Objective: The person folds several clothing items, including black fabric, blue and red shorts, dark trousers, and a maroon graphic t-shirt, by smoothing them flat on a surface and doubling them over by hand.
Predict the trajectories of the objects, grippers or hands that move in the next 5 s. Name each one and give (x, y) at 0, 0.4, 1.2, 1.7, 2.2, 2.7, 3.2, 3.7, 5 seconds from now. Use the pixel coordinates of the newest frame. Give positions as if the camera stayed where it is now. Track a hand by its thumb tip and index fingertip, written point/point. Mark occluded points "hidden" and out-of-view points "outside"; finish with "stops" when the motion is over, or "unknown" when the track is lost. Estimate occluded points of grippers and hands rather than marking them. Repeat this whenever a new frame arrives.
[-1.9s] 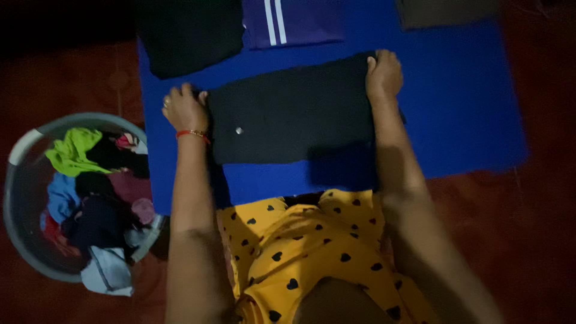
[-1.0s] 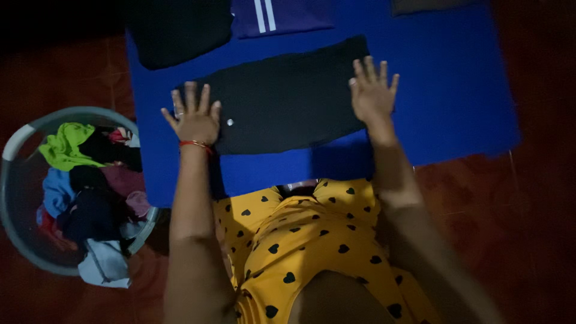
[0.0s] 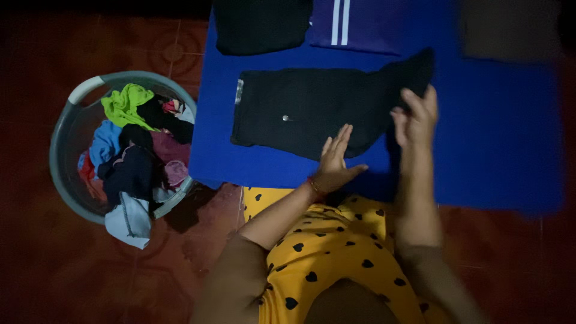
black garment: (328, 110) (286, 109) (279, 113) (277, 114) (279, 111) (303, 98) (305, 103) (310, 102) (309, 110)
left hand: (367, 169)/(350, 128) (325, 152)/(316, 136) (299, 140)/(323, 147) (293, 142)/(313, 145) (275, 134)/(262, 145) (271, 97)/(269, 93) (264, 112)/(255, 107) (282, 107)/(276, 92) (282, 110)/(262, 94)
right hand: (406, 92)/(420, 79) (244, 136)/(242, 112) (265, 103)/(258, 92) (250, 98)/(241, 83) (300, 78)/(310, 71) (340, 105)/(346, 110) (342, 111)/(351, 106) (303, 148)/(305, 143) (338, 112)/(356, 91)

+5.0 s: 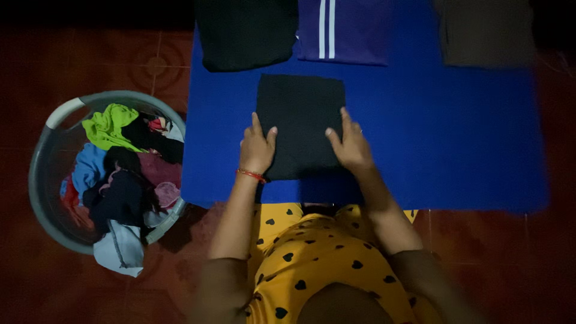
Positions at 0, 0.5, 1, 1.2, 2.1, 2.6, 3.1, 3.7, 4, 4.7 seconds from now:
black garment: (301, 126) (284, 80) (245, 10) (246, 10) (247, 15) (244, 19) stops
blue and red shorts: (87, 168) (87, 168) (87, 168) (87, 168) (87, 168) (87, 168) (87, 168) (87, 168) (87, 168) (95, 156)
left hand: (273, 129)/(252, 113) (248, 75)/(226, 53) (207, 4)/outside (214, 16)/(198, 8) (215, 50)/(196, 37) (233, 40)/(221, 19) (214, 102)/(194, 87) (151, 155)/(122, 158) (114, 162)/(91, 171) (166, 161)/(161, 156)
right hand: (329, 129)/(346, 107) (315, 81)/(325, 51) (271, 1)/outside (273, 9)/outside (254, 35)/(254, 26) (259, 38)/(258, 17) (212, 107)/(203, 88) (160, 162)/(147, 149) (155, 162)/(144, 146) (163, 163)/(150, 129)

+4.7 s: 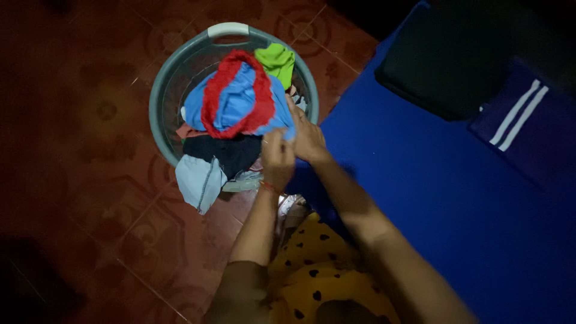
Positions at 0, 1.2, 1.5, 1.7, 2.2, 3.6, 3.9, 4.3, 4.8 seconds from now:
blue and red shorts: (239, 99) (399, 163) (411, 171) (427, 189) (537, 281) (521, 278) (480, 229) (498, 235) (516, 240)
left hand: (289, 141)/(287, 134) (401, 173)/(397, 146) (429, 181)/(435, 168) (461, 233)/(474, 223) outside (489, 296)/(451, 288) (468, 162)/(439, 172) (439, 213)/(444, 183) (469, 255)/(452, 256)
right hand: (281, 137)/(292, 99) (474, 193)/(488, 175) (444, 195)/(443, 185) (445, 191)/(442, 179) (531, 238)/(527, 223) (505, 204)/(494, 191) (513, 226)/(499, 215) outside (491, 225)/(510, 216)

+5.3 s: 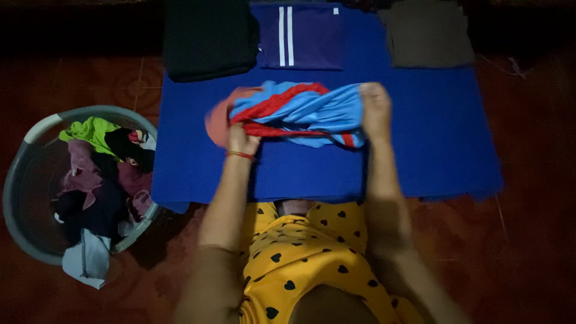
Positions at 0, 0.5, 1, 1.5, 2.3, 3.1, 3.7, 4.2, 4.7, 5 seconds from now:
blue and red shorts: (301, 114) (315, 126) (351, 159) (323, 118) (300, 91) (295, 116) (300, 114) (308, 110) (305, 114) (315, 120)
left hand: (244, 116)/(247, 107) (262, 109)/(282, 114) (383, 203)/(385, 214) (260, 87)/(270, 100) (272, 123)/(256, 132) (199, 115)/(205, 118) (186, 125)/(199, 119) (209, 115)/(216, 112) (202, 112)/(206, 114) (215, 147)/(205, 120)
right hand: (364, 86)/(360, 93) (382, 101)/(385, 95) (307, 138)/(302, 138) (312, 119)/(311, 102) (332, 132)/(347, 115) (407, 116)/(412, 113) (401, 131)/(393, 134) (410, 134)/(409, 137) (410, 112)/(408, 103) (417, 136)/(417, 123)

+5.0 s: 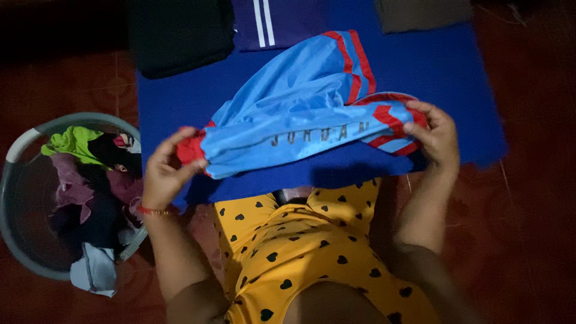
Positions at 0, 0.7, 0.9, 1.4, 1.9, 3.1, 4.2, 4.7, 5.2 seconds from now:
blue and red shorts: (301, 112) (298, 119) (292, 141) (280, 149) (269, 161) (260, 74) (256, 101) (256, 102) (264, 105)
left hand: (198, 155)/(184, 128) (207, 177)/(206, 168) (186, 201)/(186, 193) (173, 205)/(175, 198) (166, 236)/(165, 222) (149, 52)/(146, 49) (165, 121)/(158, 117) (158, 120)/(154, 115) (168, 126)/(165, 120)
right hand: (413, 116)/(413, 102) (388, 131)/(387, 124) (419, 128)/(415, 126) (340, 127)/(343, 125) (321, 147)/(323, 142) (372, 20)/(372, 23) (332, 79)/(331, 67) (351, 107)/(351, 102) (362, 112)/(366, 108)

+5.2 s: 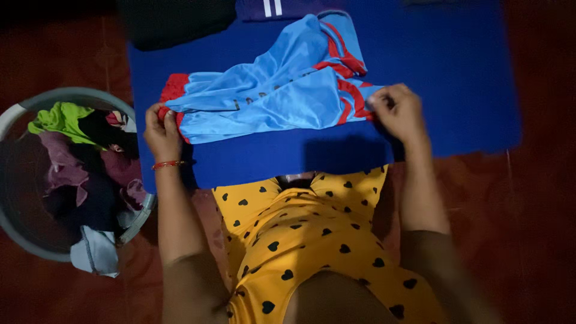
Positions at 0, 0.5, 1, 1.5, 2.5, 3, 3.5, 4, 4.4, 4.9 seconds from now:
blue and red shorts: (270, 90) (281, 95) (287, 105) (286, 103) (291, 98) (306, 99) (294, 81) (289, 40) (279, 45) (279, 98)
left hand: (170, 111)/(166, 105) (169, 110)/(164, 103) (194, 155)/(187, 137) (204, 149)/(196, 140) (208, 122)/(202, 113) (237, 87)/(239, 79) (174, 78)/(172, 74) (135, 18)/outside (161, 107)/(165, 96) (190, 162)/(192, 148)
right hand: (373, 100)/(378, 95) (391, 96)/(392, 94) (383, 167)/(383, 148) (362, 103)/(366, 93) (374, 117)/(378, 107) (376, 116)/(379, 104) (414, 68)/(420, 58) outside (412, 85)/(401, 78) (380, 137)/(367, 132)

